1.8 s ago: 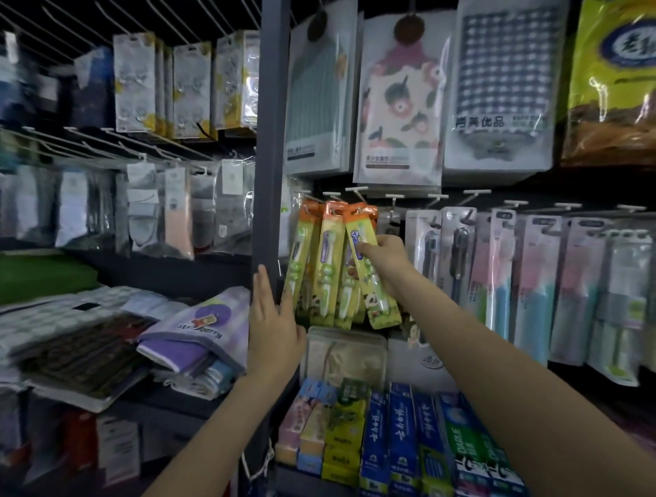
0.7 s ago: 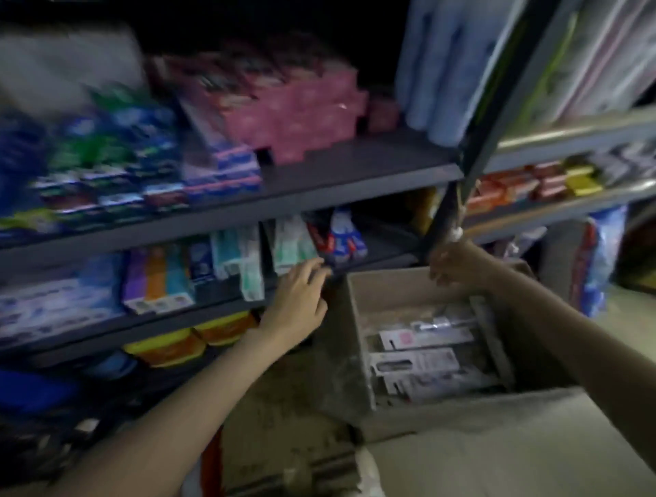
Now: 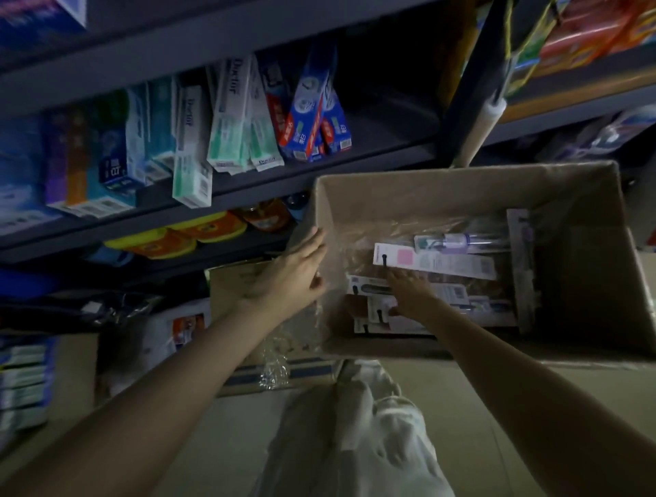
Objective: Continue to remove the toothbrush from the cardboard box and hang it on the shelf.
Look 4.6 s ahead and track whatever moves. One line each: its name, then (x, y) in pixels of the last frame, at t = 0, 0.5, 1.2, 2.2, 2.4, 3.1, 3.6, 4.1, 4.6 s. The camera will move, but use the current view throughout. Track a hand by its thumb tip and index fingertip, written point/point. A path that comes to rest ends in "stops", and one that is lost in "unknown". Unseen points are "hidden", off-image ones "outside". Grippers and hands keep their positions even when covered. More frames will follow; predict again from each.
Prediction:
white carded toothbrush with brown handle: (406, 291) (411, 258) (329, 231) (331, 255) (331, 248) outside hidden hidden hidden
pale pink carded toothbrush with light head: (435, 261) (435, 261) (435, 261) (398, 295) (392, 281) hidden hidden hidden hidden
left hand: (331, 271)/(329, 231) (346, 263)/(340, 223) (325, 234)/(326, 232) (325, 259)/(329, 257) (321, 256)/(326, 253) outside unknown
right hand: (388, 308)/(385, 267) (422, 265)/(419, 269) (403, 274)/(395, 238) (398, 309)/(386, 266) (400, 280)/(400, 268) unknown

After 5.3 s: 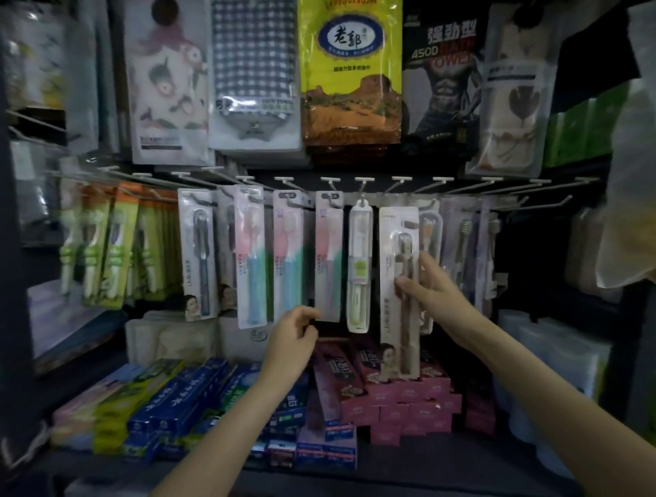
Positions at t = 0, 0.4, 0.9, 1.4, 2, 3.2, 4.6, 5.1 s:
white carded toothbrush with brown handle: (400, 292) (285, 293) (197, 257) (177, 241) (155, 252) hidden hidden hidden
pale pink carded blue toothbrush: hidden hidden hidden hidden hidden outside (424, 486) (545, 323)
pale pink carded brown toothbrush: hidden hidden hidden hidden hidden hidden (362, 430) (422, 304)
left hand: (312, 325)/(325, 316) (186, 330)/(193, 319) (116, 349)/(124, 337) (88, 345)/(93, 337) (106, 356)/(115, 346) outside (372, 437)/(380, 449) (449, 311)/(402, 283)
right hand: (386, 274)/(392, 253) (267, 273)/(278, 255) (184, 230)/(202, 222) (174, 225)/(181, 214) (196, 279)/(205, 275) outside (441, 416)/(444, 387) (525, 271)/(534, 280)

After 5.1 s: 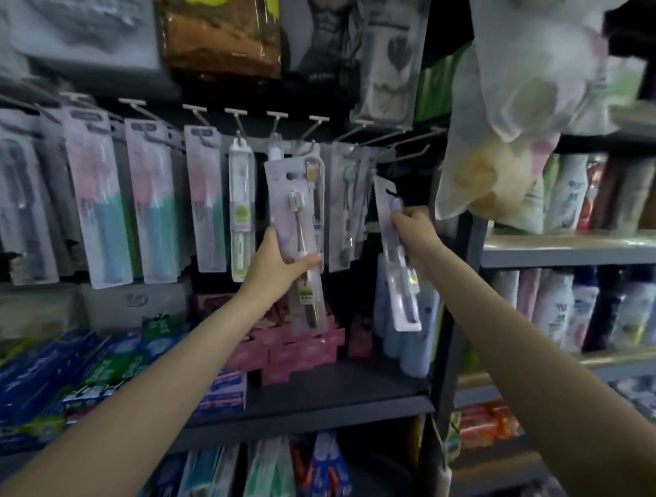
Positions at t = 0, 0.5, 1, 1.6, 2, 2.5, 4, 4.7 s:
pale pink carded blue toothbrush: (398, 254) (381, 210) (374, 201) stops
pale pink carded brown toothbrush: (298, 246) (305, 240) (307, 234) (360, 215) (355, 214) hidden hidden hidden
teal toothbrush in clear case: outside outside outside outside outside outside (300, 468) (336, 262)
left hand: (321, 250)/(281, 228) (330, 244)/(299, 235) (320, 226)/(306, 231) (317, 268)/(325, 241) (322, 294)/(336, 276) outside (252, 465)/(252, 469) (210, 287)/(228, 276)
right hand: (390, 213)/(395, 220) (384, 176)/(383, 171) (363, 212)/(371, 201) (366, 232)/(373, 201) (367, 261)/(380, 242) outside (350, 485)/(351, 477) (320, 275)/(344, 229)

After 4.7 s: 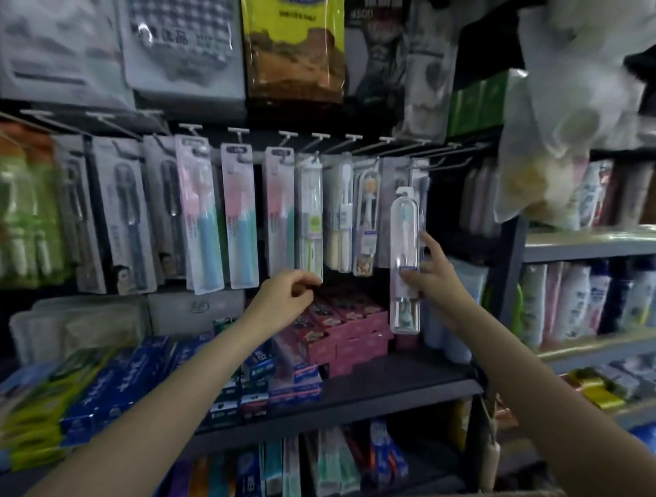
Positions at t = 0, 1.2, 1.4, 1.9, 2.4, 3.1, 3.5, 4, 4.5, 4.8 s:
teal toothbrush in clear case: (405, 262) (360, 230) stops
pale pink carded purple toothbrush: outside outside outside outside outside (467, 421) (425, 266) (439, 223) (418, 217) (414, 192)
left hand: (310, 288)/(323, 278) (350, 291)/(353, 266) (381, 375)/(387, 357) outside outside (418, 466)/(417, 465) (333, 305)/(347, 301) (388, 259)/(388, 233) (379, 279)/(384, 257) (396, 400)/(403, 384)
right hand: (400, 273)/(415, 233) (374, 258)/(385, 225) (428, 328)/(426, 301) outside outside (449, 432)/(441, 429) (428, 270)/(429, 242) (446, 208)/(435, 193) (427, 249)/(434, 236) (471, 369)/(463, 361)

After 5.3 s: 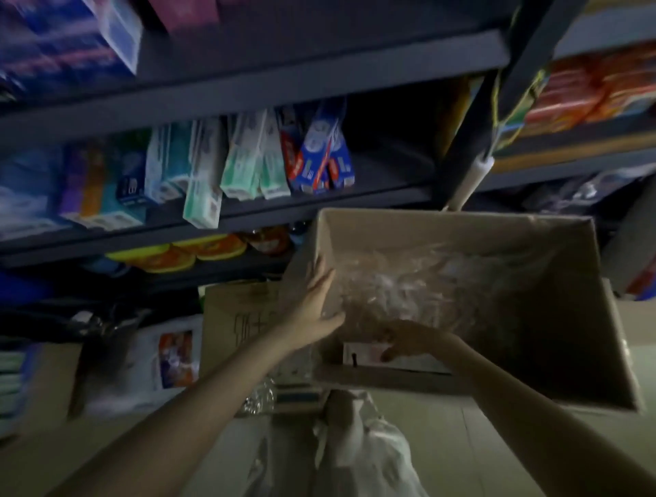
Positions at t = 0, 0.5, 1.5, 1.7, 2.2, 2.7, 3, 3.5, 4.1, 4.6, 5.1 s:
pale pink carded gold toothbrush: (398, 358) (392, 358) (374, 275) (320, 256) hidden hidden hidden hidden hidden hidden hidden
left hand: (345, 309)/(334, 262) (342, 304)/(333, 258) (344, 296)/(341, 251) (293, 296)/(292, 272) unknown
right hand: (378, 356)/(376, 334) (371, 362)/(364, 325) (415, 221)/(417, 176) (401, 109)/(407, 69) unknown

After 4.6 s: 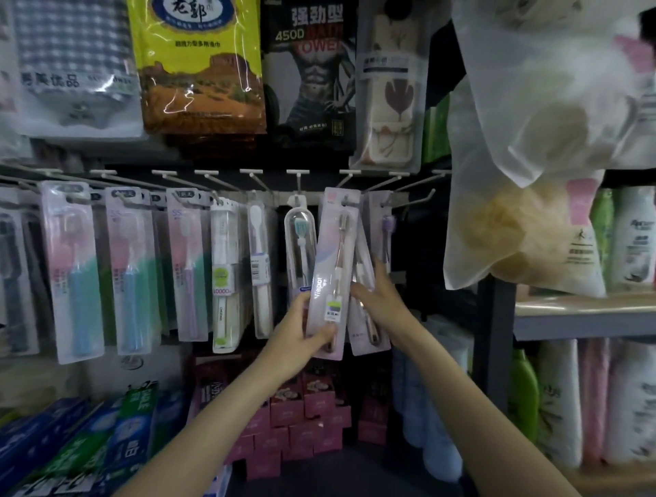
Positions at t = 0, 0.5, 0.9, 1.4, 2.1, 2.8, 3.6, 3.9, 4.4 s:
teal toothbrush in clear case: (300, 261) (300, 261) (300, 261) (300, 261) (300, 261) (301, 274) (295, 272) (315, 277) (272, 274)
pale pink carded purple toothbrush: (383, 251) (383, 251) (383, 261) (399, 265) (378, 261) stops
pale pink carded gold toothbrush: (334, 274) (345, 265) (344, 264) (336, 258) (344, 262) stops
white toothbrush in slim clear case: (260, 266) (260, 266) (260, 266) (260, 266) (260, 266) (260, 266) (235, 258) (240, 263) (237, 270)
left hand: (335, 323)/(327, 297) (336, 328)/(315, 284) (358, 307)/(317, 267) (343, 307)/(307, 264) (347, 339)/(333, 294) (265, 292)/(234, 254) (227, 292)/(221, 259) (239, 295)/(229, 260) (243, 302)/(238, 286)
right hand: (343, 276)/(362, 247) (380, 268)/(411, 246) (361, 280)/(389, 258) (395, 284)/(408, 297) (382, 314)/(403, 279) (287, 277)/(311, 244) (275, 278)/(318, 234) (298, 284)/(326, 240) (264, 257)/(275, 231)

